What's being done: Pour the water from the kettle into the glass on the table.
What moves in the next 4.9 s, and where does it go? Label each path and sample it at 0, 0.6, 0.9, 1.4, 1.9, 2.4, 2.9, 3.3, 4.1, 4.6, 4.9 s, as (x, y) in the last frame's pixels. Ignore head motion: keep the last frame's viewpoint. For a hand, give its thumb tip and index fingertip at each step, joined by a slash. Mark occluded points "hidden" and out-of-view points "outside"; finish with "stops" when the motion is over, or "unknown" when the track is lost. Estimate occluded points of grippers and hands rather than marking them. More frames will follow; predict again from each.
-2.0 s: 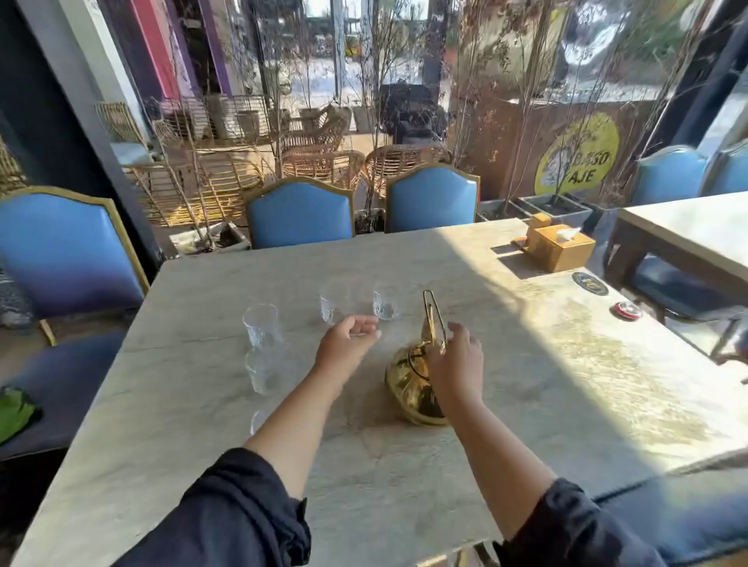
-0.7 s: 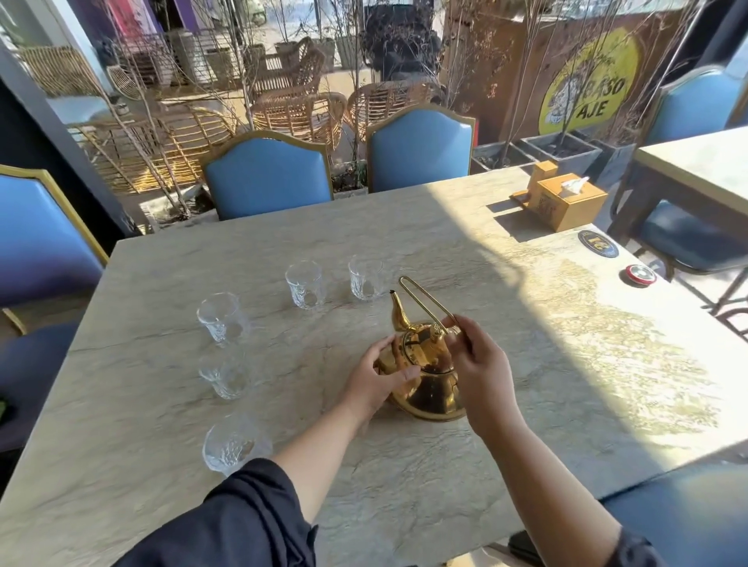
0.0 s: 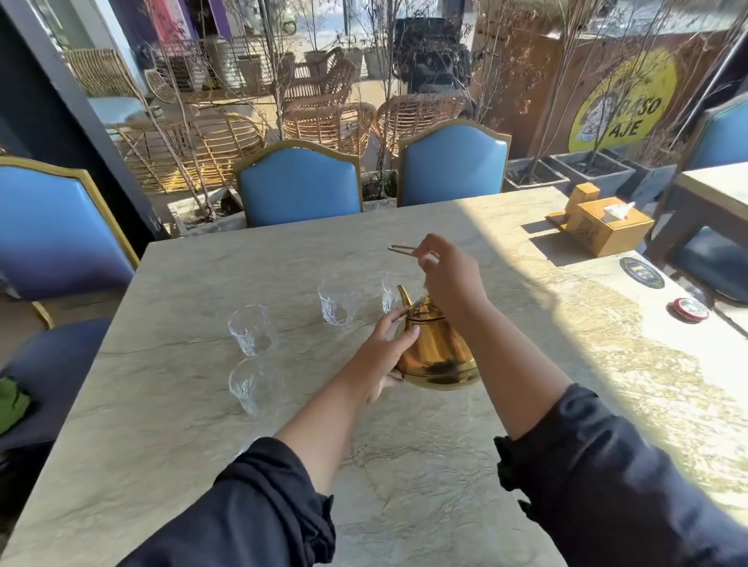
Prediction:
golden kettle: (435, 345) (426, 339) (427, 339) (429, 337) (429, 338) (430, 338) (417, 352) (383, 345) (365, 341) stops
left hand: (423, 330)/(412, 310) (412, 323)/(408, 307) (414, 323)/(410, 308) (414, 321)/(411, 306) (416, 321)/(413, 306) (415, 321)/(412, 306) (407, 336)/(397, 311) (370, 332)/(359, 311) (352, 327)/(345, 312) stops
right hand: (429, 259)/(415, 256) (416, 249)/(398, 247) (415, 245)/(400, 246) (417, 245)/(398, 245) (418, 246)/(398, 245) (419, 249)/(397, 248) (425, 272)/(409, 261) (369, 259)/(358, 260) (338, 255)/(327, 258) stops

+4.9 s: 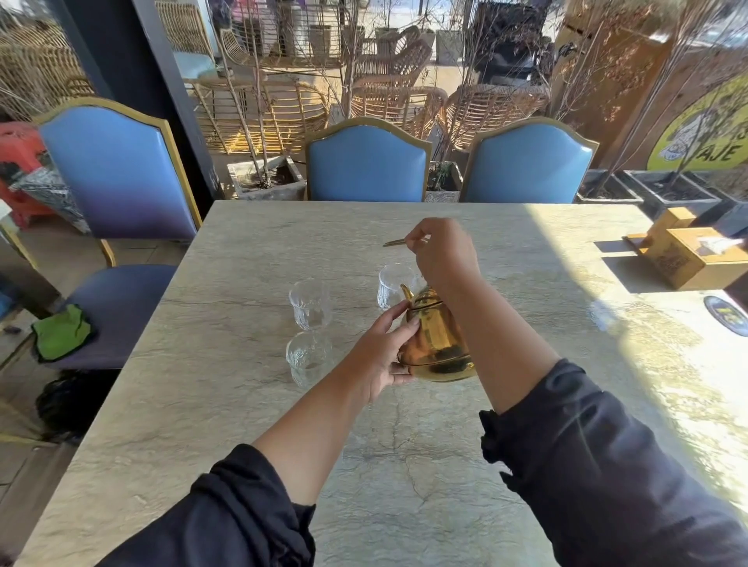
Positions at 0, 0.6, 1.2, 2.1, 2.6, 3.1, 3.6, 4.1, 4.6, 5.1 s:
golden kettle: (435, 338) (435, 337) (436, 343) (373, 330) (369, 333) (371, 333) (372, 333) (373, 334) (372, 336) (400, 351)
left hand: (422, 319)/(414, 302) (421, 319)/(413, 302) (424, 326)/(415, 307) (364, 324)/(346, 306) (357, 326)/(347, 312) (360, 327)/(348, 312) (359, 326)/(348, 313) (358, 324)/(348, 313) (360, 326)/(349, 313) (384, 346)/(363, 318)
right hand: (422, 245)/(407, 246) (422, 244)/(406, 245) (434, 253)/(416, 252) (320, 247)/(314, 252) (318, 248)/(308, 253) (318, 246)/(310, 250) (315, 245)/(308, 247) (314, 248)/(304, 250) (317, 245)/(309, 248) (360, 259)/(355, 258)

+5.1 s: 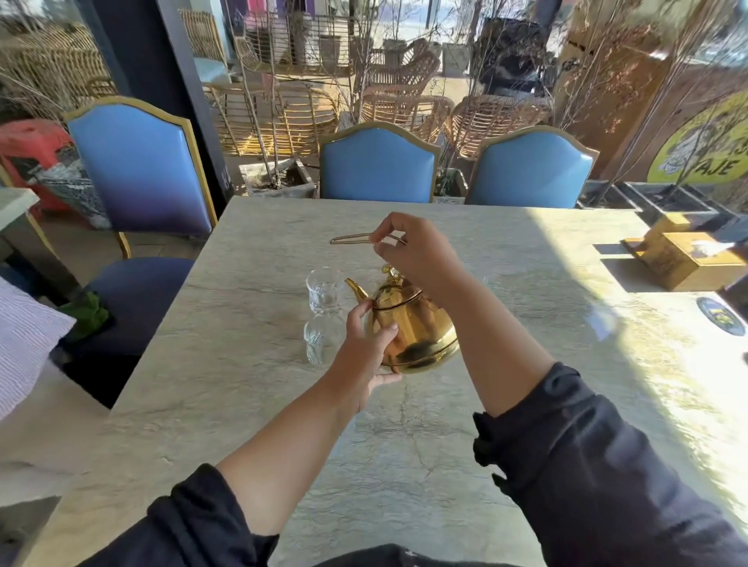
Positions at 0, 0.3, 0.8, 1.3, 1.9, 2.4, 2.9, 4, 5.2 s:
golden kettle: (413, 327) (430, 346) (415, 359) (416, 368) (413, 368) (413, 371) (415, 376) (449, 452) (447, 487)
left hand: (398, 323)/(377, 300) (418, 335)/(388, 322) (402, 349)/(375, 341) (405, 357)/(381, 348) (404, 357)/(377, 350) (402, 360)/(377, 352) (404, 365)/(381, 357) (419, 439)/(386, 419) (422, 473)/(405, 454)
right hand: (380, 241)/(375, 241) (384, 264)/(373, 263) (349, 285)/(340, 282) (351, 292)/(342, 291) (348, 289)/(336, 290) (344, 290)/(334, 291) (346, 294)/(337, 295) (391, 377)/(379, 381) (368, 391)/(351, 392)

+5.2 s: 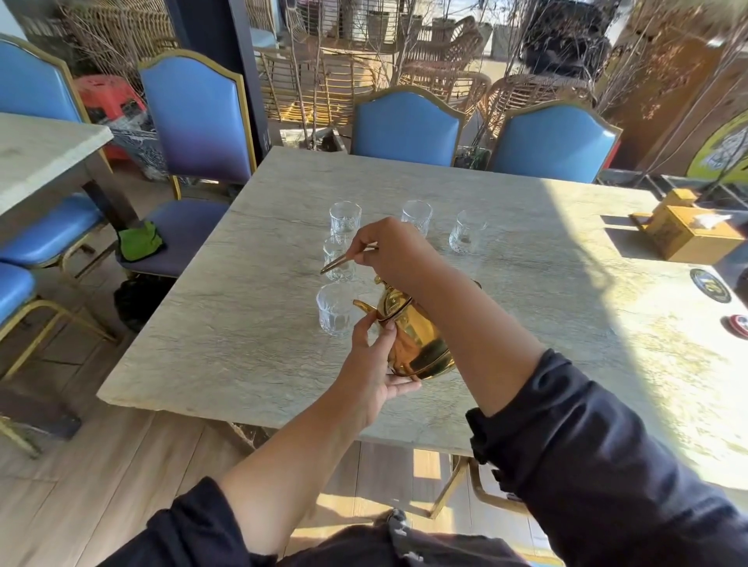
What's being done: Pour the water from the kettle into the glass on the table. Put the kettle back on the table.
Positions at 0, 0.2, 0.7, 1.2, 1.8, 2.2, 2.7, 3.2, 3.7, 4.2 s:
golden kettle: (415, 333) (416, 332) (414, 334) (415, 334) (412, 329) (411, 331) (427, 348) (453, 307) (453, 289) (457, 290)
left hand: (398, 325)/(388, 316) (399, 323)/(389, 314) (397, 324)/(388, 316) (398, 325)/(389, 317) (392, 320)/(383, 312) (391, 322)/(382, 313) (402, 336)/(389, 311) (435, 290)/(417, 277) (438, 283)/(418, 267) (435, 281)/(430, 270)
right hand: (364, 254)/(352, 255) (363, 253)/(350, 255) (358, 254)/(345, 258) (358, 252)/(344, 257) (349, 251)/(341, 253) (349, 250)/(341, 253) (416, 273)/(416, 255) (473, 268)/(479, 269) (466, 258)/(472, 258) (470, 255)/(468, 252)

